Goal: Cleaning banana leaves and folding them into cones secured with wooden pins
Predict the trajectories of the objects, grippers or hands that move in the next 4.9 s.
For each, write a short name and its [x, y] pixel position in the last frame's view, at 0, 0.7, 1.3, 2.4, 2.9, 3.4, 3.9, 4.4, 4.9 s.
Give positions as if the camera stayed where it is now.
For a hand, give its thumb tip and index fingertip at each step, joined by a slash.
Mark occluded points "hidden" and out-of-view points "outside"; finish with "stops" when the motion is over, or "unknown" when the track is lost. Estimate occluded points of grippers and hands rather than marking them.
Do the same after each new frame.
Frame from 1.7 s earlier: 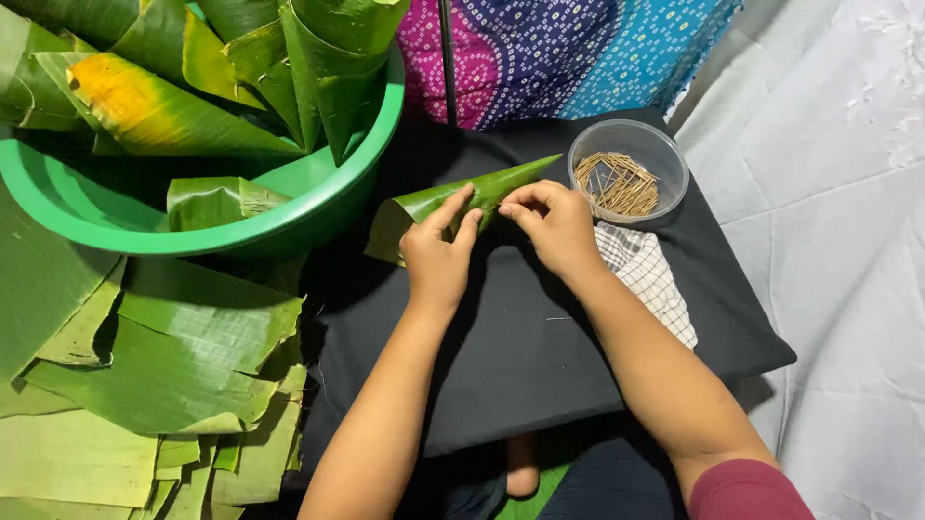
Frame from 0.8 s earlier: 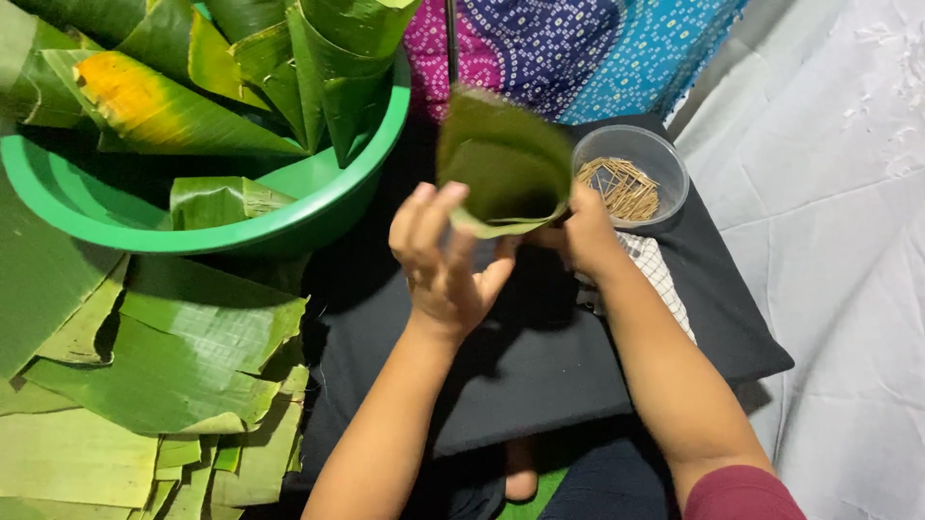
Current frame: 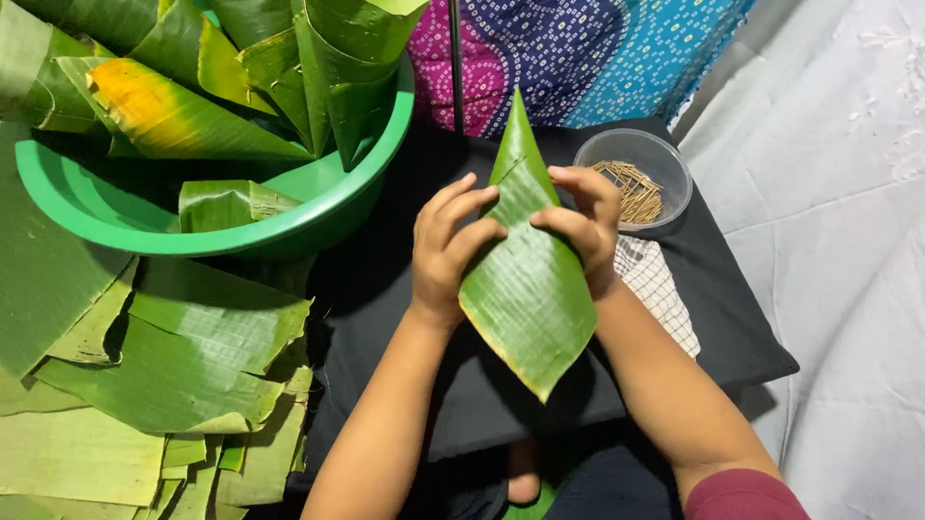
rolled banana leaf cone: [526, 260] [585, 155] outside hidden hidden [289, 18] hidden hidden hidden
rectangular banana leaf sheet: [81, 456] [81, 456] [81, 456] [139, 352] [185, 293] [205, 304] [533, 319] [520, 295] [563, 310]
white checkered cloth: [655, 289] [655, 289] [655, 289] [655, 289] [655, 289] [655, 289] [655, 289] [804, 359] [453, 316]
left hand: [509, 232]/[502, 224] [470, 174]/[484, 112] outside [20, 496]/[9, 438] outside outside [398, 361]/[400, 323] [389, 337]/[379, 303] [450, 356]/[434, 331]
right hand: [520, 233]/[531, 209] [618, 140]/[574, 138] outside [183, 488]/[143, 454] [73, 337]/[15, 350] [242, 324]/[195, 199] [665, 323]/[682, 272] [798, 348]/[838, 340] [469, 325]/[463, 292]

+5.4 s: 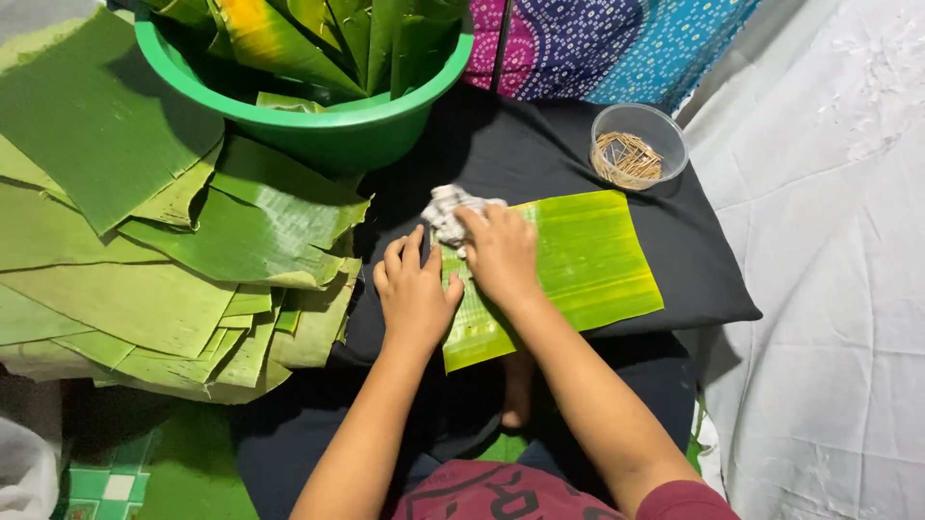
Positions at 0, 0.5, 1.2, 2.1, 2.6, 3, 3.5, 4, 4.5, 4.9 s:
rectangular banana leaf sheet: [552, 272] [531, 277] [549, 274] [539, 277] [552, 277] [543, 281] [532, 288] [540, 260] stops
white checkered cloth: [455, 212] [596, 198] [457, 245] [614, 233] [461, 298] [528, 264] [633, 267] [489, 299] [516, 286] [656, 255]
left hand: [452, 276]/[438, 250] [453, 274]/[438, 249] [438, 275]/[430, 222] [460, 280]/[471, 255] [436, 282]/[433, 229] [451, 279]/[456, 258] [500, 342]/[503, 293] [461, 282]/[457, 253] stops
right hand: [469, 245]/[459, 214] [597, 219]/[603, 203] [451, 276]/[451, 253] [614, 244]/[625, 233] [460, 326]/[466, 311] [535, 292]/[524, 270] [647, 281]/[639, 245] [514, 321]/[494, 283] [506, 317]/[487, 295] [649, 277]/[632, 256]

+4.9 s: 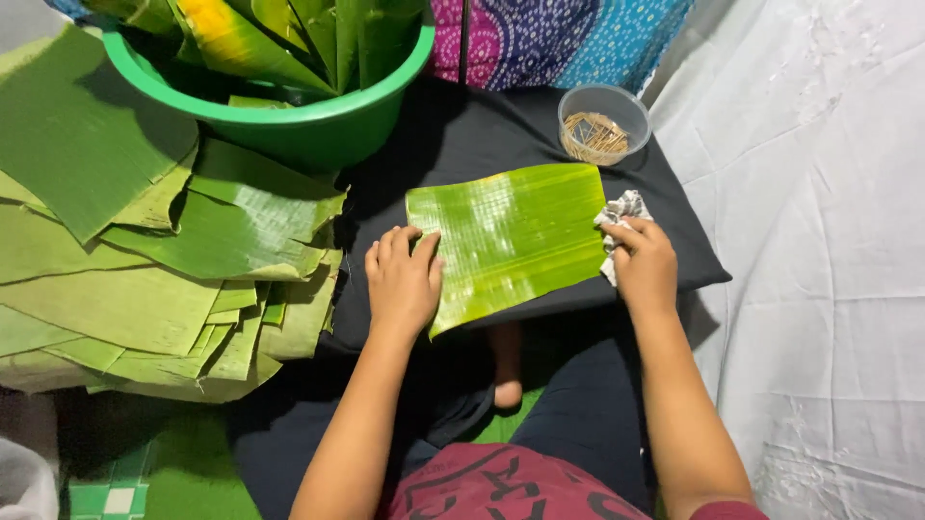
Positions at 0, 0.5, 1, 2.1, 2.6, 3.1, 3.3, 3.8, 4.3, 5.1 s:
rectangular banana leaf sheet: [512, 243] [514, 242] [521, 256] [538, 244] [538, 264] [560, 257] [560, 258] [559, 258] [559, 260] [545, 265]
white checkered cloth: [622, 222] [654, 225] [654, 225] [653, 215] [529, 188] [438, 228] [439, 230] [440, 229] [438, 231] [596, 198]
left hand: [441, 262]/[436, 239] [443, 326]/[473, 293] [443, 288]/[427, 224] [414, 249]/[411, 219] [445, 266]/[446, 238] [443, 281]/[434, 250] [443, 281]/[433, 252] [444, 279]/[433, 253] [444, 276]/[436, 248] [451, 275]/[436, 240]
right hand: [622, 248]/[604, 229] [585, 305]/[608, 255] [649, 280]/[649, 278] [657, 242]/[651, 217] [526, 224]/[527, 180] [433, 247]/[444, 229] [432, 251]/[447, 230] [432, 251]/[446, 227] [444, 251]/[440, 225] [594, 208]/[600, 188]

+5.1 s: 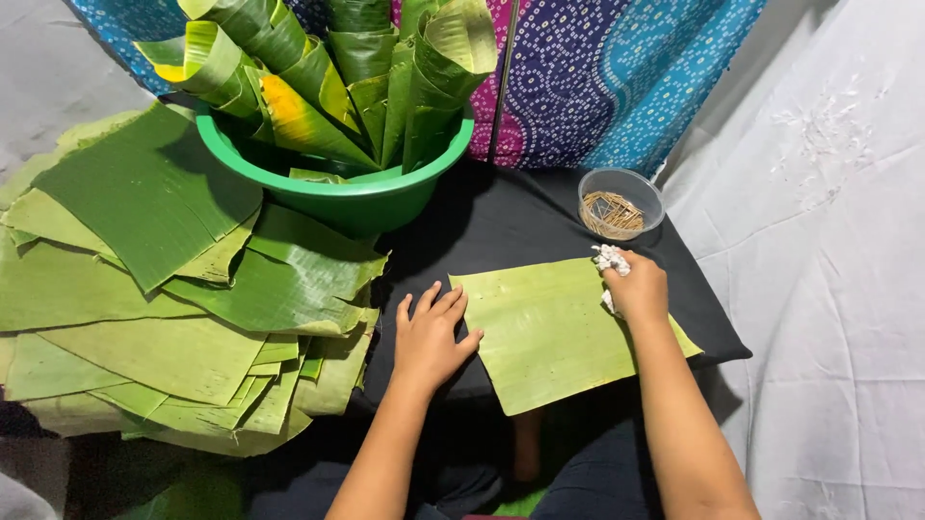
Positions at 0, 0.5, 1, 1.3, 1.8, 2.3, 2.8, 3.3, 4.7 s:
white checkered cloth: [611, 266] [495, 305] [476, 307] [552, 286] [585, 282] [526, 324] [616, 311] [483, 350] [594, 311]
left hand: [476, 332]/[462, 298] [478, 333]/[464, 299] [474, 334]/[461, 310] [477, 334]/[460, 298] [478, 337]/[471, 305] [476, 335]/[474, 308] [478, 336]/[474, 309] [460, 338]/[468, 305] [473, 340]/[494, 329]
right hand: [610, 275]/[615, 256] [497, 317]/[494, 290] [481, 325]/[470, 302] [554, 295]/[550, 279] [586, 288]/[583, 270] [527, 335]/[518, 313] [611, 320]/[616, 305] [480, 374]/[475, 344] [587, 326]/[590, 302]

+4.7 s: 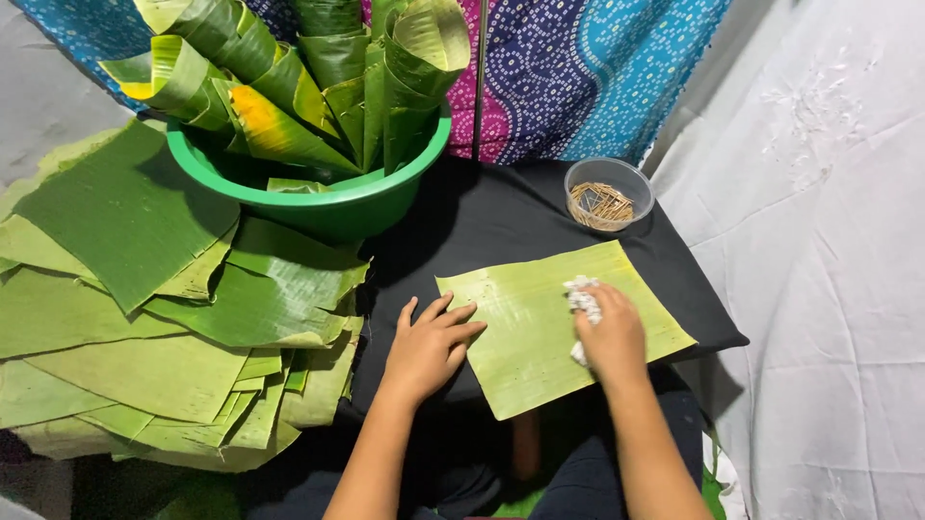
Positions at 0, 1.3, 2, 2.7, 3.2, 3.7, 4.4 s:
rectangular banana leaf sheet: [558, 321] [556, 316] [538, 304] [556, 327] [520, 306] [514, 322] [549, 294]
white checkered cloth: [584, 303] [595, 319] [618, 314] [670, 280] [674, 299] stops
left hand: [463, 340]/[484, 328] [489, 357]/[481, 314] [465, 327]/[467, 296] [491, 402]/[506, 345] [449, 324]/[466, 317] [381, 318]/[414, 319] [469, 343]/[384, 288]
right hand: [580, 318]/[581, 294] [591, 328]/[596, 303] [617, 325]/[614, 308] [665, 298]/[667, 276] [611, 358]/[606, 326] [625, 339]/[619, 332] [700, 284]/[690, 310]

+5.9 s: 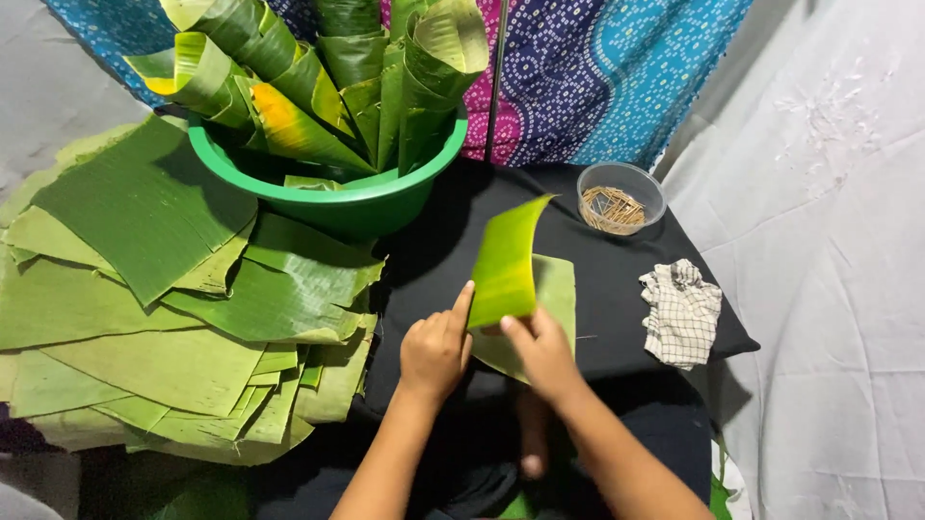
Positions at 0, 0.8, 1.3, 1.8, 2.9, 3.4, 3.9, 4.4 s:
rectangular banana leaf sheet: [517, 282] [518, 285] [515, 248] [553, 244] [543, 251] [565, 263] [551, 259] [530, 239]
left hand: [457, 325]/[471, 281] [487, 324]/[451, 262] [451, 275]/[470, 225] [469, 272]/[498, 240] [481, 259]/[485, 266] [498, 302]/[502, 254] [494, 295]/[482, 287] [492, 294]/[472, 281]
right hand: [498, 324]/[501, 305] [524, 268]/[510, 254] [546, 260]/[540, 267] [555, 252]/[547, 253] [554, 263]/[549, 246] [551, 235]/[551, 221] [578, 223]/[585, 219] [578, 213]/[583, 207]

